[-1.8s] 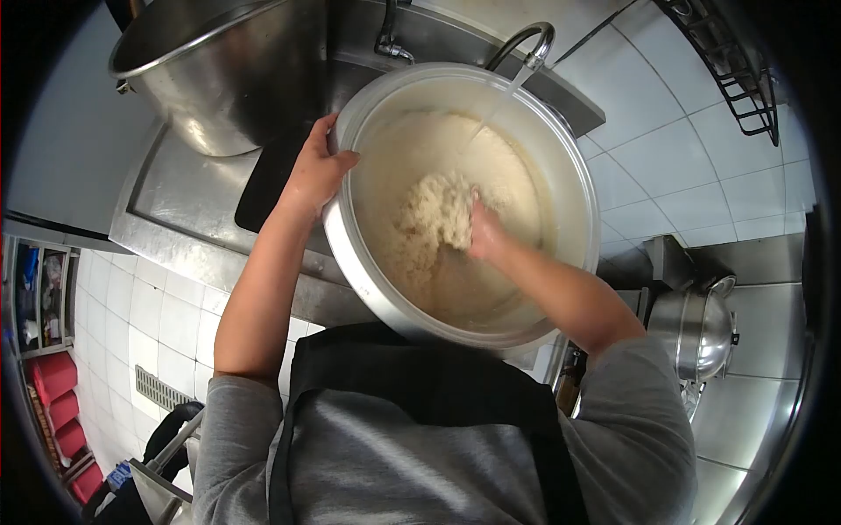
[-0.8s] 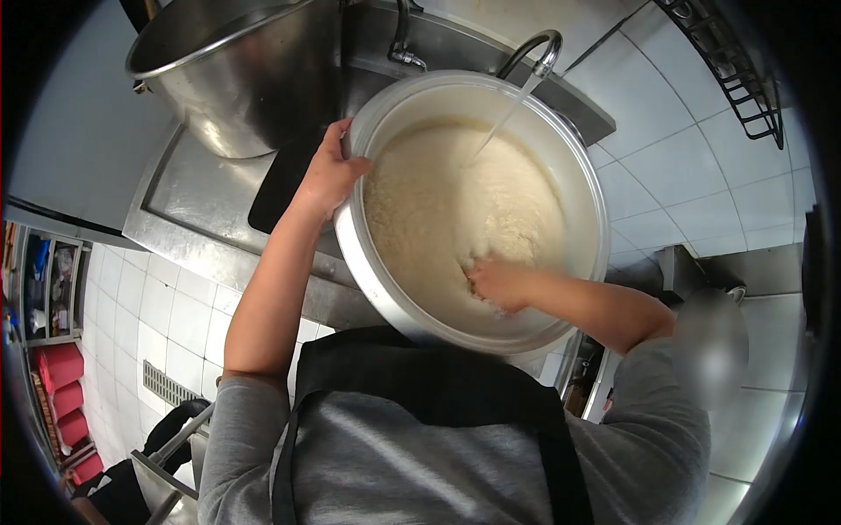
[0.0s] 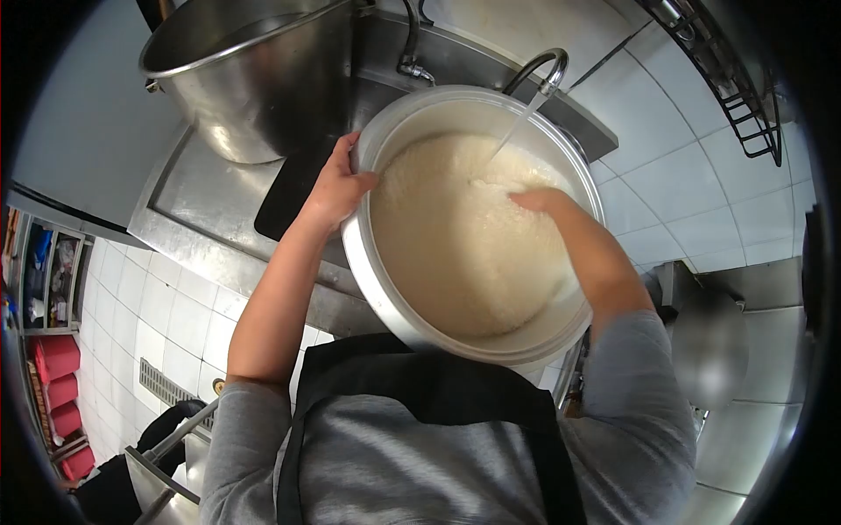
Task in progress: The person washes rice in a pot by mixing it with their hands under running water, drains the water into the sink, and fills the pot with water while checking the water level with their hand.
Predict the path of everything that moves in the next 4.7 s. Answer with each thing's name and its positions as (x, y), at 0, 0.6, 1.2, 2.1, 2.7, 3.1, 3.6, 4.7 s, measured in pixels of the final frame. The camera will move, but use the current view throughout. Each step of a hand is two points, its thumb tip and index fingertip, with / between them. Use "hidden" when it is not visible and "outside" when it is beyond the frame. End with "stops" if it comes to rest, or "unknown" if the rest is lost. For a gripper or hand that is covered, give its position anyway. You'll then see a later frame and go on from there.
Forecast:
right hand: (505, 201)/(515, 202) (465, 208)/(442, 212) (444, 204)/(444, 178) (430, 215)/(431, 208) (475, 250)/(462, 266) (488, 182)/(490, 183) (452, 241)/(446, 211) (510, 224)/(508, 239)

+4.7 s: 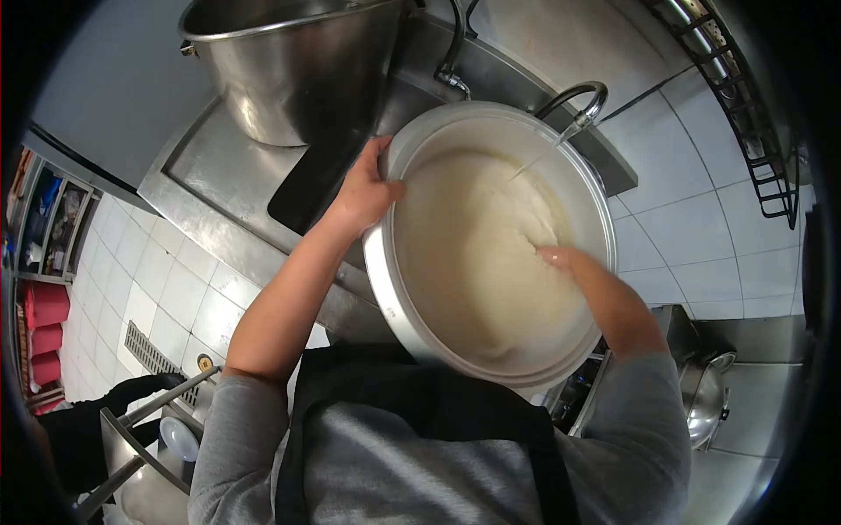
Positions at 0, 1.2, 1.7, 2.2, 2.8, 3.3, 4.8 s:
right hand: (523, 247)/(517, 261) (481, 267)/(473, 225) (442, 298)/(431, 271) (515, 218)/(524, 220) (486, 226)/(469, 227) (466, 200)/(472, 190) (488, 273)/(468, 289)

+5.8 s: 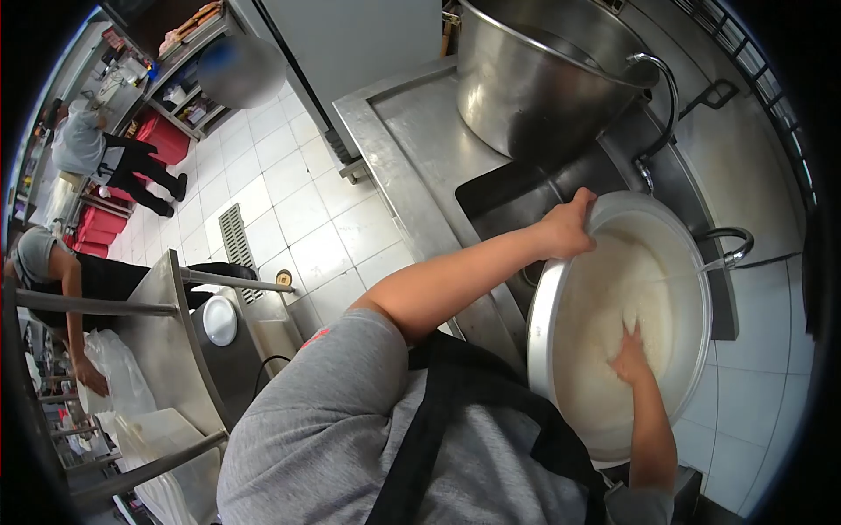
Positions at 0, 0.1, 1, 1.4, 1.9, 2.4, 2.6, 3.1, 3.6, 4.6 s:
large aluminium rice pot: (620, 325) (621, 326) (624, 326) (630, 330) (634, 337) (624, 323) (592, 298) (532, 280) (529, 288) (539, 292)
left hand: (590, 245)/(590, 199) (590, 244)/(588, 200) (591, 245)/(596, 201) (598, 247)/(599, 210) (592, 244)/(589, 234) (568, 206)/(568, 192) (513, 160)/(510, 145) (424, 105)/(422, 92) (426, 126)/(419, 108) (483, 139)/(462, 113)
right hand: (605, 360)/(616, 325) (603, 386)/(607, 357) (650, 271)/(642, 268) (655, 272)/(655, 272) (706, 362)/(716, 357) (689, 376)/(677, 370) (672, 345)/(658, 338) (634, 299)/(616, 294) (630, 290)/(613, 289) (627, 294)/(604, 291)

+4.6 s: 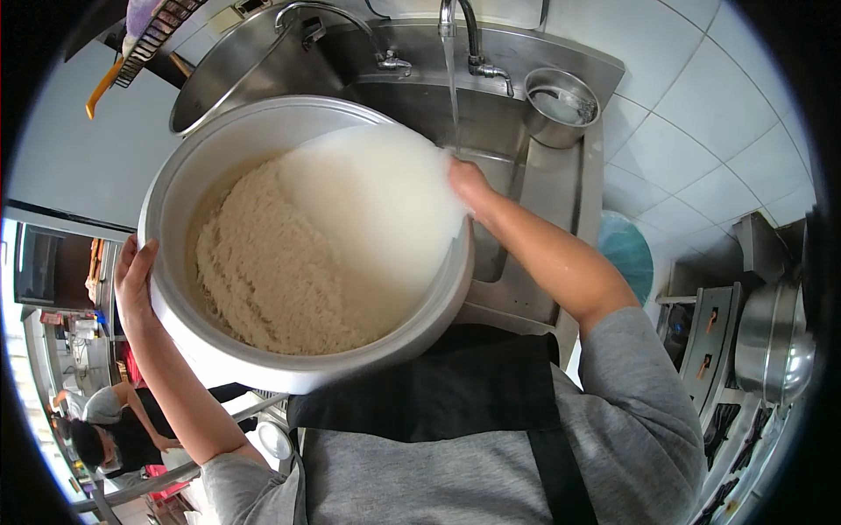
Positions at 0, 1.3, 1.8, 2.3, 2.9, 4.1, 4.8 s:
large aluminium rice pot: (306, 243) (309, 239) (310, 236) (311, 235) (311, 232) (313, 231) (343, 229)
left hand: (148, 242)/(150, 233) (149, 225)/(152, 218) (149, 217)/(152, 212) (149, 213)/(154, 210) (150, 208)/(156, 205) (152, 208)/(157, 202) (176, 222)/(182, 215)
right hand: (446, 155)/(436, 173) (453, 163)/(440, 173) (451, 167)/(438, 170) (452, 166)/(438, 168) (450, 167)/(435, 170) (455, 170)/(439, 172) (509, 151)/(498, 151)

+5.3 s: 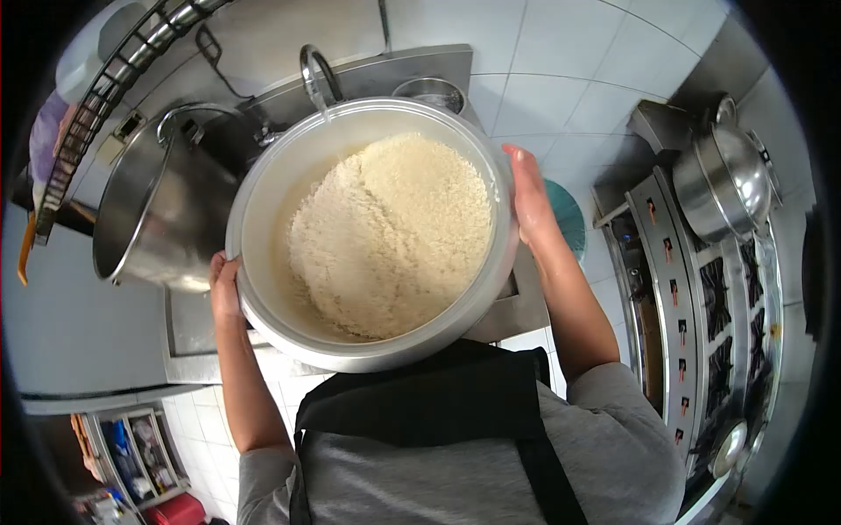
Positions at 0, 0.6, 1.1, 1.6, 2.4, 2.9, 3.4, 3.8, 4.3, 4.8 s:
large aluminium rice pot: (372, 234) (389, 220) (395, 222) (370, 229) (370, 229) (380, 219) (381, 224) (372, 223) (362, 223) (361, 227)
left hand: (234, 258)/(235, 255) (261, 241)/(257, 232) (271, 219)/(262, 191) (321, 232)/(319, 213) (305, 236)/(294, 210) (270, 228)/(245, 207) (270, 233)/(245, 206) (268, 241)/(242, 208) stops
right hand: (518, 149)/(503, 145) (416, 151)/(431, 112) (415, 143)/(419, 135) (412, 162)/(416, 150) (384, 156)/(384, 142) (325, 140)/(319, 150) (483, 178)/(453, 153) (386, 245)/(367, 198) (433, 191)/(442, 157) (344, 187)/(350, 181)

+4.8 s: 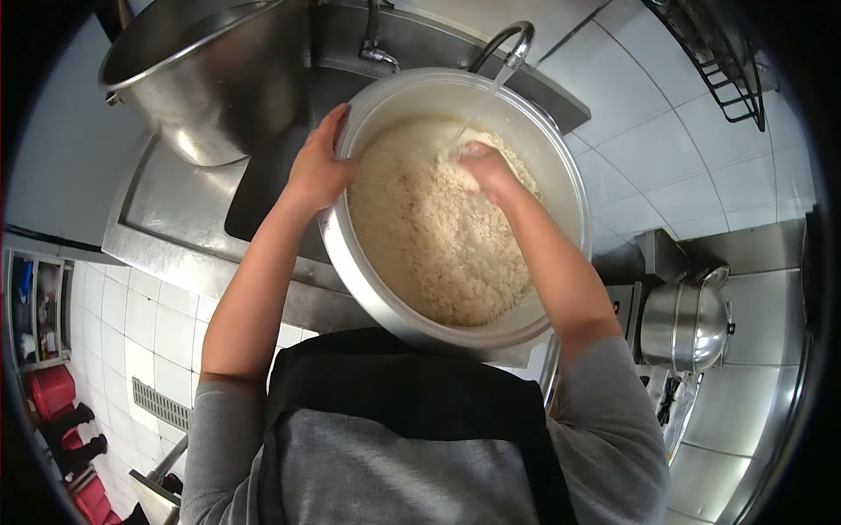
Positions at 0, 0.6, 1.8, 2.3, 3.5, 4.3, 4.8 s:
left hand: (351, 161)/(343, 107) (351, 166)/(336, 112) (350, 168)/(324, 125) (352, 168)/(331, 120) (352, 176)/(340, 124) stops
right hand: (451, 160)/(453, 156) (400, 135)/(416, 130) (498, 161)/(500, 150) (515, 169)/(502, 179) (458, 293)/(437, 264) (497, 238)/(493, 255) (466, 151)/(474, 143)

